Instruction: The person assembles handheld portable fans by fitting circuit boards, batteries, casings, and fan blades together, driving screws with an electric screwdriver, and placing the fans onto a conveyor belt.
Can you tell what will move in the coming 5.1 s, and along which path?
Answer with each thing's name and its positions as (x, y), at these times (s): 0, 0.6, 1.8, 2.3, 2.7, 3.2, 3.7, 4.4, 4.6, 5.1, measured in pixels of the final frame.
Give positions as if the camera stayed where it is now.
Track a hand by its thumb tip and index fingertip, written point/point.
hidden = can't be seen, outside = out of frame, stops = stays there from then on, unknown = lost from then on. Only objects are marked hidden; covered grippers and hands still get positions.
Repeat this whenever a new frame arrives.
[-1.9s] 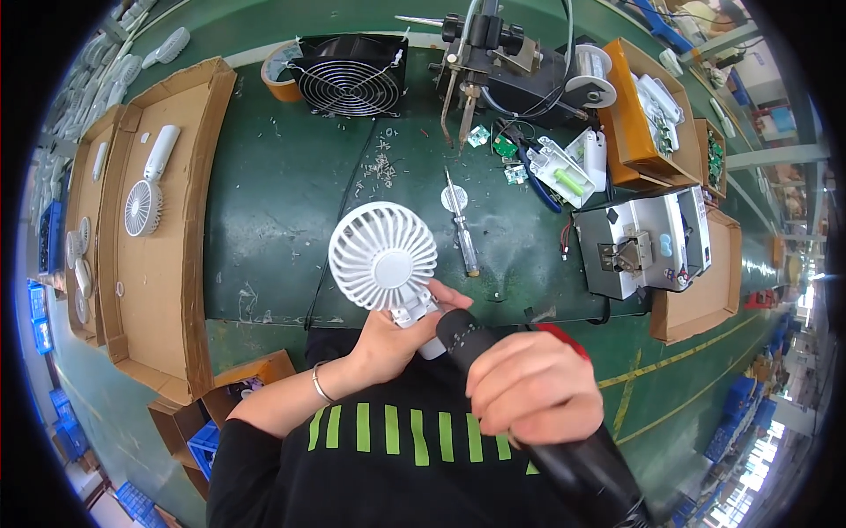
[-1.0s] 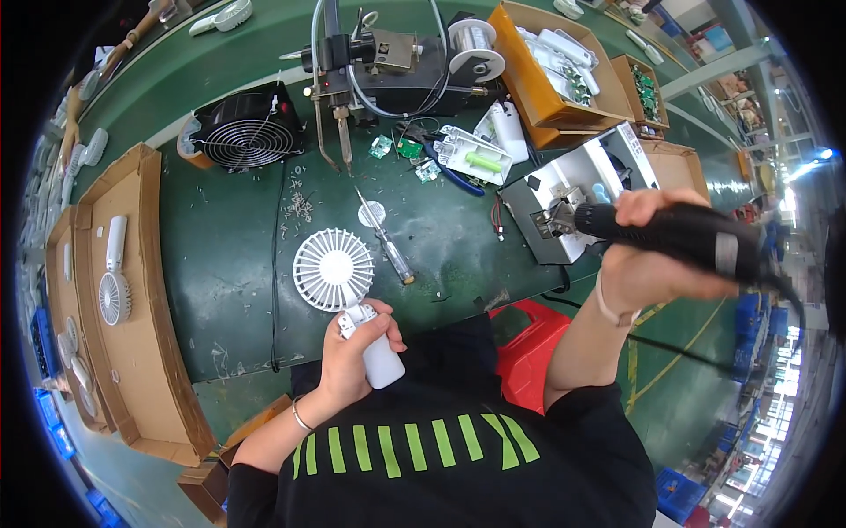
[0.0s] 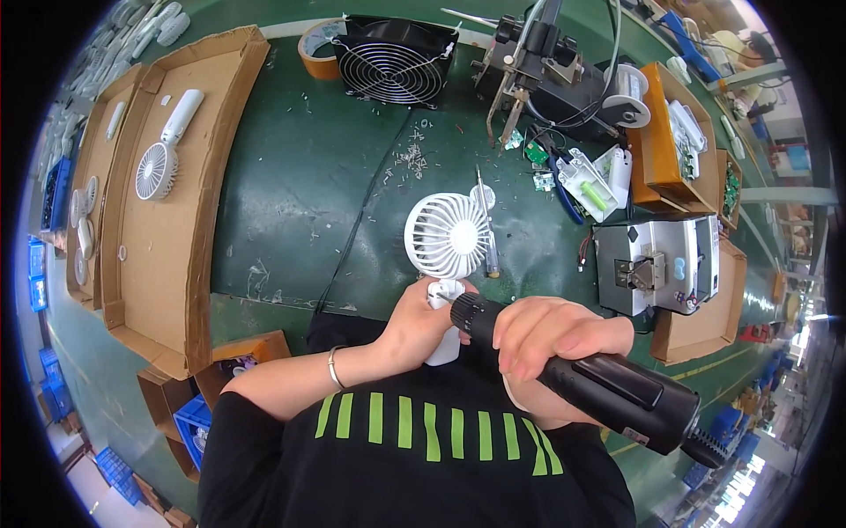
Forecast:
white handheld fan: (446, 271) (445, 272) (195, 46) outside stops
white handheld fan: (165, 150) (165, 150) (165, 150) (166, 146) (170, 134) (434, 221) (441, 230) (428, 258) (443, 241) (441, 243)
black electric screwdriver: (582, 371) (560, 373) (627, 308) (615, 345) (602, 348) (619, 329) (622, 318) (614, 330) stops
left hand: (469, 302)/(475, 298) (468, 302)/(475, 299) (258, 71)/(265, 74) (182, 122)/(186, 127) (176, 210)/(201, 135) (450, 285)/(453, 241) (461, 290)/(466, 258) (443, 314)/(468, 272) (459, 296)/(460, 261) (463, 296)/(471, 257)
right hand: (615, 418)/(572, 353) (568, 387)/(538, 356) (677, 344)/(624, 267) (621, 375)/(593, 304) (606, 395)/(572, 298) (652, 376)/(612, 297) (656, 374)/(609, 279) (644, 374)/(596, 287) stops

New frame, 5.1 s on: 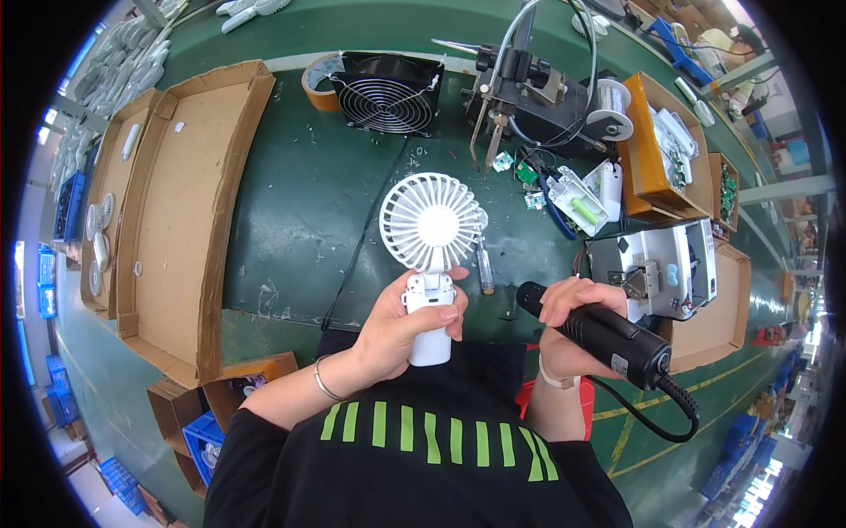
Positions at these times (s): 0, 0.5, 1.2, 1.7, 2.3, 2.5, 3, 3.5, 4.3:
white handheld fan: (431, 261) (414, 281) (420, 275) (423, 270) (423, 289) (423, 293) (422, 294) (420, 279) (395, 251)
black electric screwdriver: (596, 333) (612, 317) (550, 268) stops
left hand: (454, 310)/(463, 275) (429, 300)/(445, 258) (438, 288)/(434, 260) (431, 283)/(433, 261) (412, 267)/(430, 265) (415, 270)/(431, 269) (414, 273)/(429, 273) (417, 282)/(444, 282) (411, 270)/(429, 245)
right hand: (634, 377)/(585, 296) (609, 305)/(609, 287) (429, 317)/(453, 286) (442, 312)/(470, 273) (464, 303)/(457, 296) (460, 305)/(447, 299) (456, 319)/(431, 313) (445, 304)/(440, 277) (509, 302)/(522, 271)

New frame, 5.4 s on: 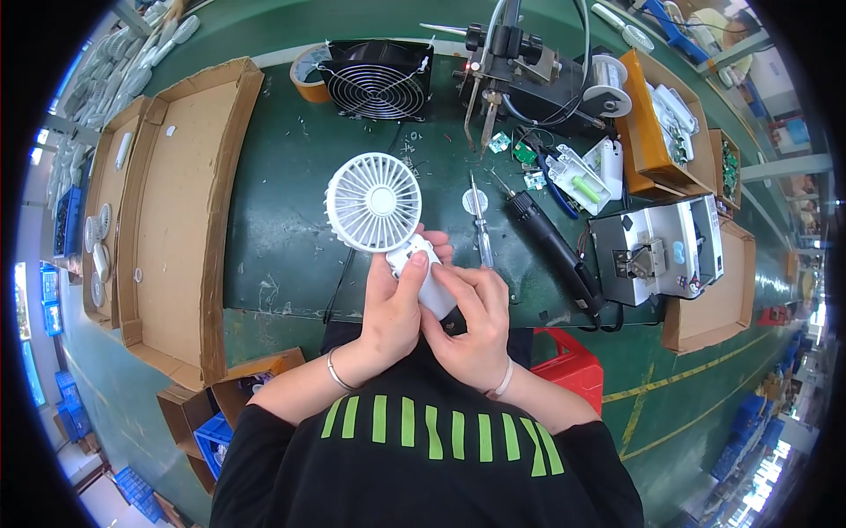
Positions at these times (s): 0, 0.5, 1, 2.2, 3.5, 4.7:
white handheld fan: (394, 236) (410, 243) (405, 243) (362, 240) (410, 267) (399, 276)
black electric screwdriver: (554, 249) (554, 249) (577, 257) (732, 318) (594, 365) (672, 349)
white handle cover: (424, 280) (431, 295) (430, 292) (410, 284) (441, 312) (445, 317)
left hand: (419, 254)/(418, 228) (435, 278)/(439, 238) (452, 300)/(437, 240) (425, 262)/(415, 239) (459, 295)/(458, 279) (455, 314)/(439, 290)
right hand: (429, 309)/(441, 269) (604, 284)/(560, 279) (657, 315)/(626, 285) (749, 387)/(734, 287) (634, 414)/(621, 372) (683, 391)/(631, 315)

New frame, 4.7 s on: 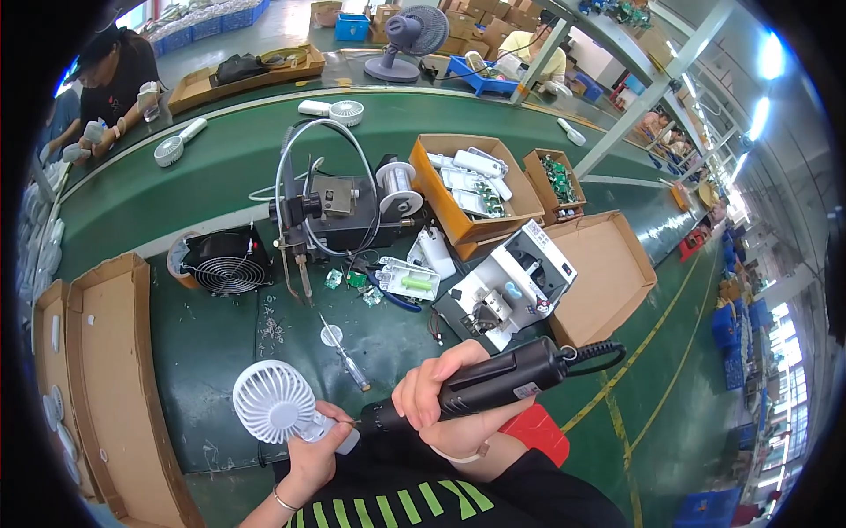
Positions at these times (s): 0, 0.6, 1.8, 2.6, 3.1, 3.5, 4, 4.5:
white handheld fan: (295, 413) (296, 397) (306, 410) (316, 401) (315, 401) (316, 403) (317, 404) (117, 344)
black electric screwdriver: (465, 389) (445, 430) (424, 486) (479, 373) (399, 431) (385, 423) (388, 439) (442, 364)
white handle cover: (332, 432) (320, 424) hidden (329, 432) hidden hidden hidden (134, 365)
left hand: (349, 426)/(329, 413) (358, 414)/(346, 394) (365, 432)/(362, 413) (358, 415)/(358, 411) (359, 414)/(364, 409) (362, 418)/(361, 413) (360, 416)/(364, 415) (151, 340)/(148, 337)
right hand: (557, 398)/(448, 375) (499, 438)/(462, 415) (424, 516)/(426, 508) (569, 378)/(476, 343) (422, 454)/(397, 419) (392, 426)/(382, 421) (405, 449)/(384, 437) (506, 364)/(424, 341)

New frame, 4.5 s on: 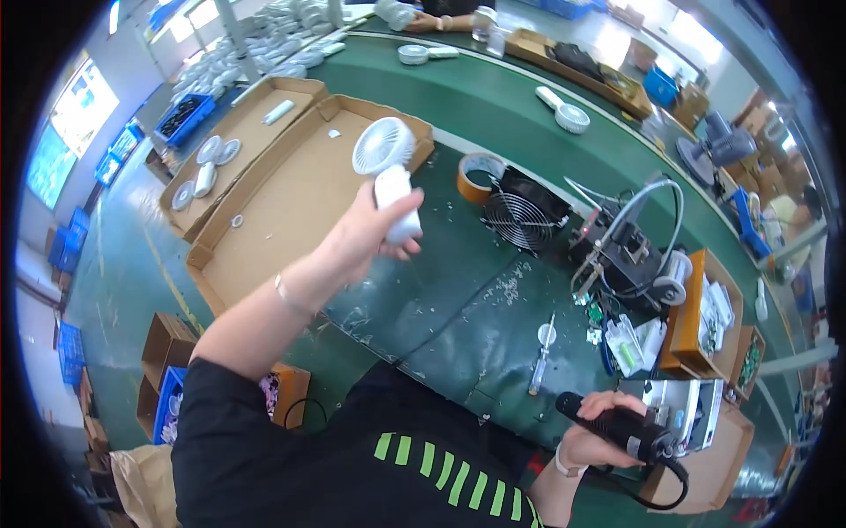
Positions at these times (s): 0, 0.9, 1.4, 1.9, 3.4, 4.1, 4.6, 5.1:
white handheld fan: (390, 174) (390, 66) stops
white handheld fan: (206, 166) (213, 162) (201, 160) (344, 176) (535, 309) (494, 303) (503, 296) (506, 308)
black electric screwdriver: (616, 425) (627, 427) (625, 419) (608, 425) (608, 435) (608, 435) (609, 437) (614, 443)
white handle cover: (398, 205) (379, 74) (379, 74) (379, 74) hidden hidden hidden hidden
round white fan grille: hidden (215, 151) (199, 150) (360, 144) (545, 289) (497, 283) (490, 265) (493, 269)
left hand: (421, 201)/(406, 195) (205, 178)/(202, 183) (211, 178)/(203, 182) (342, 220)/(355, 207) (504, 343)/(501, 309) (488, 350)/(491, 319) (504, 342)/(512, 306) (509, 378)/(520, 315)
right hand: (650, 460)/(619, 399) (664, 463)/(643, 404) (664, 455)/(640, 392) (634, 459)/(611, 394) (620, 459)/(605, 410) (627, 475)/(605, 407) (629, 478)/(609, 409) (631, 489)/(631, 417)

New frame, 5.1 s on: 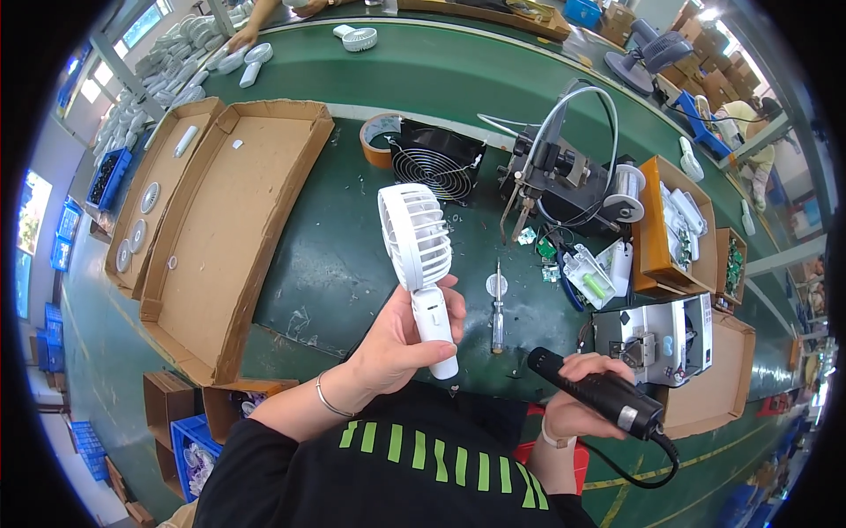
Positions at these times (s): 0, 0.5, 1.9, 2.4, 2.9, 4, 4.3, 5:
white handheld fan: (423, 277) (468, 287) (369, 321) (324, 288) (319, 342) (435, 348) (467, 365) (467, 365)
black electric screwdriver: (598, 392) (588, 353) (568, 341) stops
round white fan grille: (395, 239) (478, 275) (411, 336) (366, 310) (367, 261) stops
white fan blade: hidden hidden hidden hidden (363, 351) (525, 263) stops
left hand: (452, 352)/(449, 278) (465, 348)/(460, 297) (345, 348)/(413, 285) (301, 290)/(362, 278) (317, 371)/(368, 300) (428, 334)/(463, 358) (513, 441)/(532, 431) (607, 494)/(617, 476)
right hand: (629, 440)/(611, 360) (598, 364)/(580, 346) (383, 368)/(412, 295) (340, 333)/(352, 274) (367, 374)/(364, 338) (570, 372)/(543, 363) (602, 389)/(555, 368) (600, 391)/(560, 372)

